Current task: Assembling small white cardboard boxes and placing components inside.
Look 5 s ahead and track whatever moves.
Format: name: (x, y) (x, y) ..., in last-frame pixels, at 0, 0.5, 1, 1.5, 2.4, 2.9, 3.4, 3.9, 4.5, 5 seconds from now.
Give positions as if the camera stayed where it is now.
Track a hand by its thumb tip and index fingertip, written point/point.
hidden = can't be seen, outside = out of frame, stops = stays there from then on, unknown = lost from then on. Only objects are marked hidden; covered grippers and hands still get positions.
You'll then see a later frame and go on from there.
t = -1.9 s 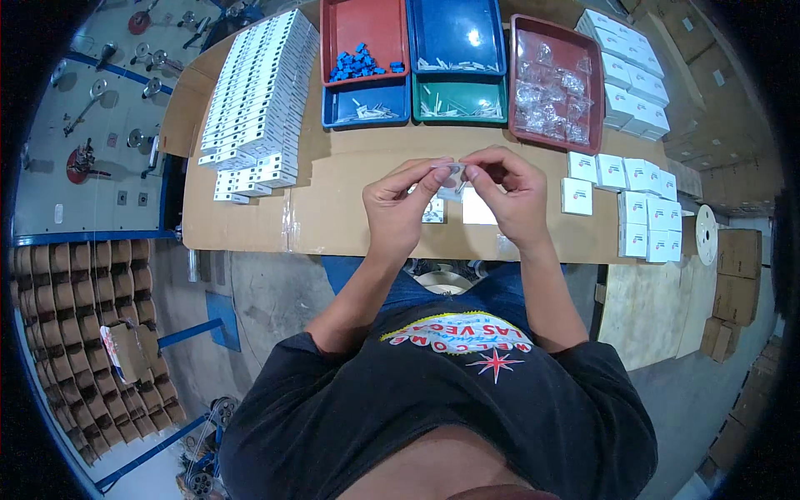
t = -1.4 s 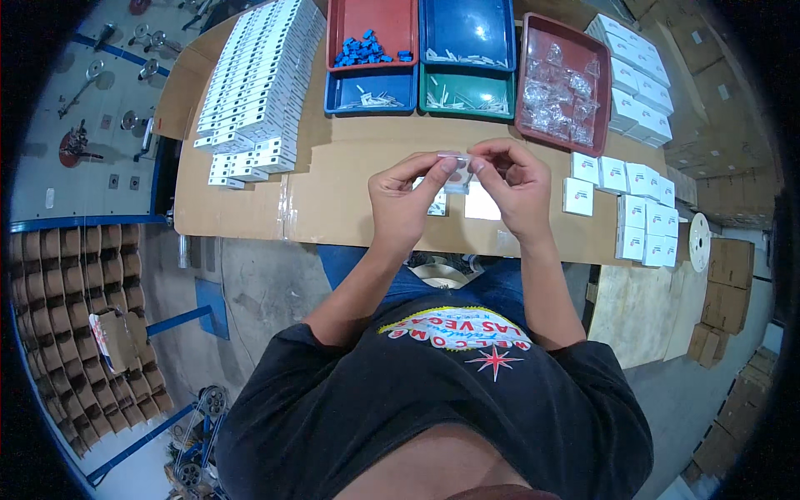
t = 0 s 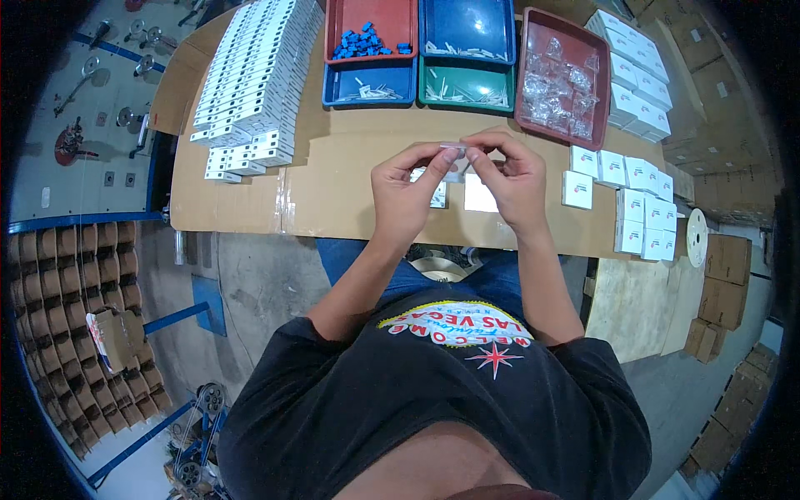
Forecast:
small clear plastic bag of parts: (455, 162) (455, 164) (455, 164) (453, 161) (450, 163) (451, 167) (452, 169) (453, 170) (450, 166) (439, 189)
left hand: (451, 156)/(453, 146) (449, 158)/(449, 145) (448, 156)/(448, 143) (447, 153)/(448, 142) (447, 157)/(447, 144) (446, 156)/(447, 143) (446, 157)/(445, 145) (447, 155)/(447, 146) (446, 149)/(447, 144) (434, 184)/(435, 176)
right hand: (466, 153)/(465, 143) (466, 155)/(466, 150) (462, 156)/(464, 150) (461, 154)/(462, 145) (458, 153)/(459, 147) (455, 154)/(459, 152) (456, 156)/(460, 154) (458, 157)/(461, 151) (459, 150)/(460, 148) (448, 186)/(441, 180)

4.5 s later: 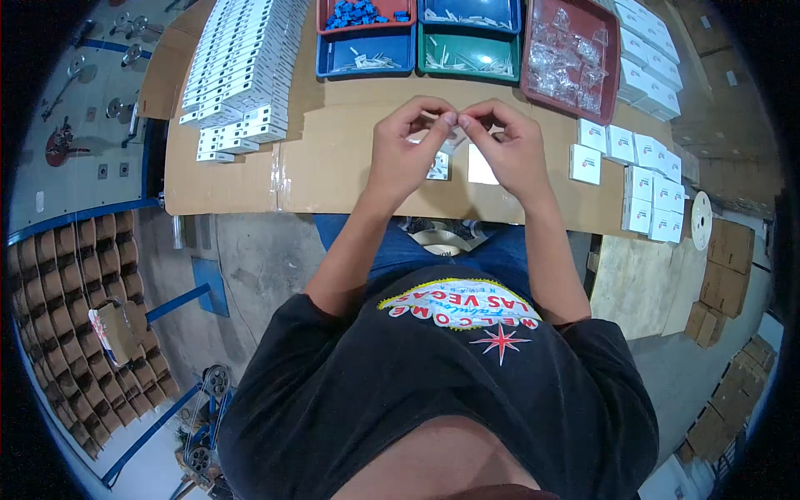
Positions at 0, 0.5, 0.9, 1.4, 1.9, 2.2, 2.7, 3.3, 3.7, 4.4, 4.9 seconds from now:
small clear plastic bag of parts: (454, 136) (440, 161) (432, 158) (426, 162) (426, 164) (425, 165) (422, 168) (426, 169) (428, 170) (425, 170) (421, 165)
left hand: (450, 118)/(451, 113) (436, 155)/(438, 147) (431, 156)/(436, 141) (424, 164)/(426, 153) (421, 168)/(420, 158) (421, 173)/(418, 164) (426, 183)/(419, 166) (427, 186)/(427, 171) (426, 186)/(429, 172) (428, 188)/(434, 171) (432, 190)/(429, 161)
right hand: (463, 119)/(465, 118) (452, 157)/(443, 151) (448, 149)/(441, 145) (442, 167)/(438, 162) (443, 168)/(437, 161) (442, 171)/(437, 165) (440, 175)/(436, 165) (446, 181)/(444, 172) (447, 184)/(443, 173) (451, 186)/(444, 171) (428, 71)/(423, 63)

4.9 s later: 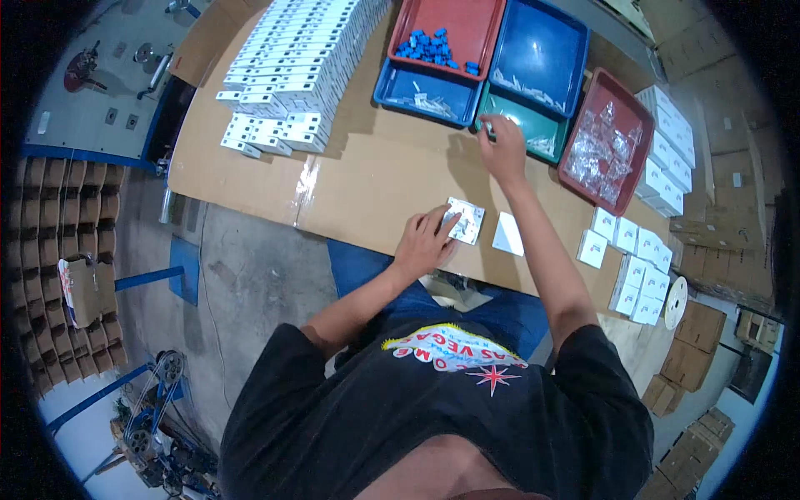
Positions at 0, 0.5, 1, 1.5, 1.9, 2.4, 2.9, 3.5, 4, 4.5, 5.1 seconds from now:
small blue plastic connector: (472, 67) (485, 83) (499, 104) (504, 171) (482, 203) (458, 201) stops
left hand: (453, 244)/(459, 217) (455, 240)/(451, 210) (453, 243)/(449, 211) stops
right hand: (482, 131)/(481, 122) (475, 68)/(471, 62) (509, 109)/(503, 95) (495, 187)/(501, 161) (476, 213)/(482, 198) (456, 210)/(461, 195) (457, 209)/(459, 193) (458, 209)/(458, 194) (461, 210)/(463, 190) (459, 213)/(469, 181) (444, 226)/(456, 198)

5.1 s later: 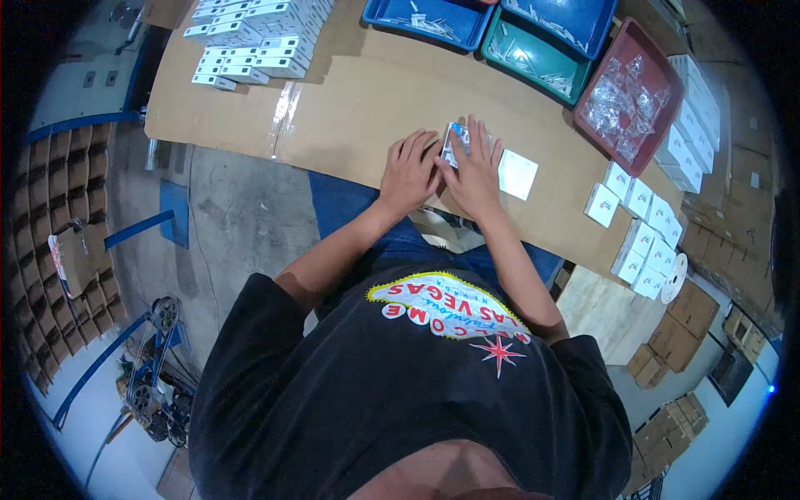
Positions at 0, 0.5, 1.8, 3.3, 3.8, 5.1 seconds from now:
white square box base with ports: (455, 145) (455, 145) (455, 145) (471, 141) (467, 140) (462, 148)
white square box lid with logo: (518, 174) (518, 174) (547, 185) (609, 192) (613, 207) (506, 184)
left hand: (441, 169)/(441, 140) (449, 175)/(438, 138) (448, 168)/(439, 115) (478, 146)/(468, 121) (472, 138)/(464, 119) (443, 121)/(479, 128)
right hand: (440, 159)/(454, 130) (542, 181)/(549, 184) (550, 156)/(543, 156) (612, 175)/(575, 136) (595, 154)/(539, 126) (473, 184)/(488, 129)

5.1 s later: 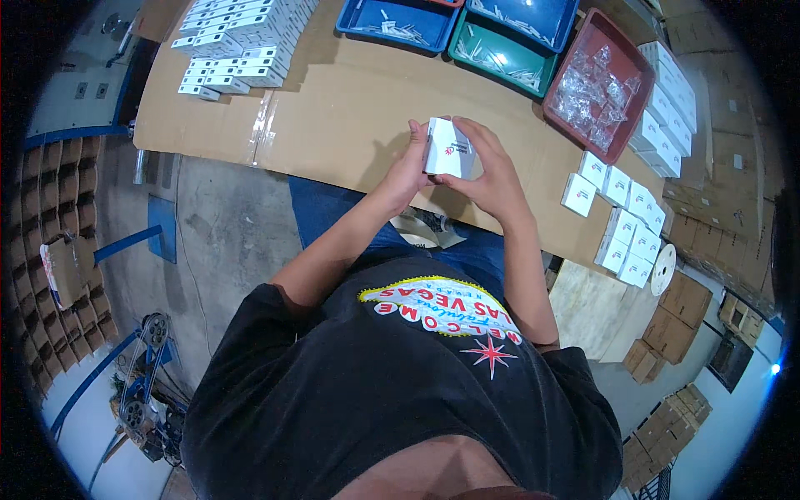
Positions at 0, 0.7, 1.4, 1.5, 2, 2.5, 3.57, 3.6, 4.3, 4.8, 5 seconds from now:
white square box base with ports: (431, 145) (455, 121) (468, 184) (464, 202) (451, 244) (452, 259) (438, 242) (435, 232) (482, 140) (490, 138) (503, 152)
white square box lid with logo: (451, 149) (454, 150) (463, 205) (460, 221) (450, 258) (450, 275) (435, 256) (432, 247) (454, 146) (457, 148) (466, 158)
left hand: (411, 118)/(448, 125) (435, 137)/(445, 126) (441, 204)/(456, 181) (439, 220)/(458, 193) (426, 257)/(452, 228) (423, 267)/(453, 248) (429, 260)/(448, 223) (428, 258)/(444, 220) (421, 155)/(453, 156) (441, 156)/(460, 144) (458, 182)/(460, 147)
right hand: (443, 178)/(455, 123) (458, 161)/(489, 117) (464, 224)/(475, 206) (464, 235)/(476, 212) (473, 254)/(475, 226) (474, 260)/(476, 229) (460, 258)/(470, 231) (457, 258)/(468, 231) (477, 170)/(494, 148) (490, 171)/(484, 147) (499, 192)/(499, 160)

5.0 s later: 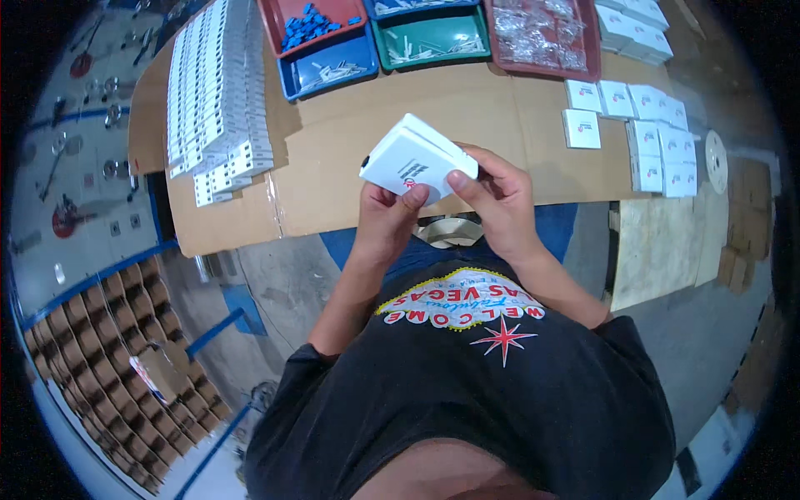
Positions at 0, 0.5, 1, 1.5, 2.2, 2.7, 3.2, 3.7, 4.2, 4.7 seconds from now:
white square box base with ports: (440, 141) (447, 216) (464, 218) (465, 216) (464, 219) (460, 205) (442, 166) stops
white square box lid with logo: (412, 165) (449, 231) (468, 233) (470, 231) (468, 233) (463, 220) (415, 180) stops
left hand: (418, 189)/(411, 154) (438, 237)/(446, 202) (442, 238)/(455, 202) (450, 238)/(457, 206) (442, 243)/(454, 205) (445, 235)/(451, 202) (389, 179)/(413, 175) (389, 177)/(414, 172) (390, 179)/(421, 175) (390, 178)/(423, 175)
right hand: (451, 181)/(442, 150) (475, 216)/(463, 192) (477, 229)/(468, 193) (479, 229)/(472, 196) (476, 228)/(470, 197) (475, 230)/(472, 195) (482, 199)/(466, 203) (496, 184)/(455, 178) unknown

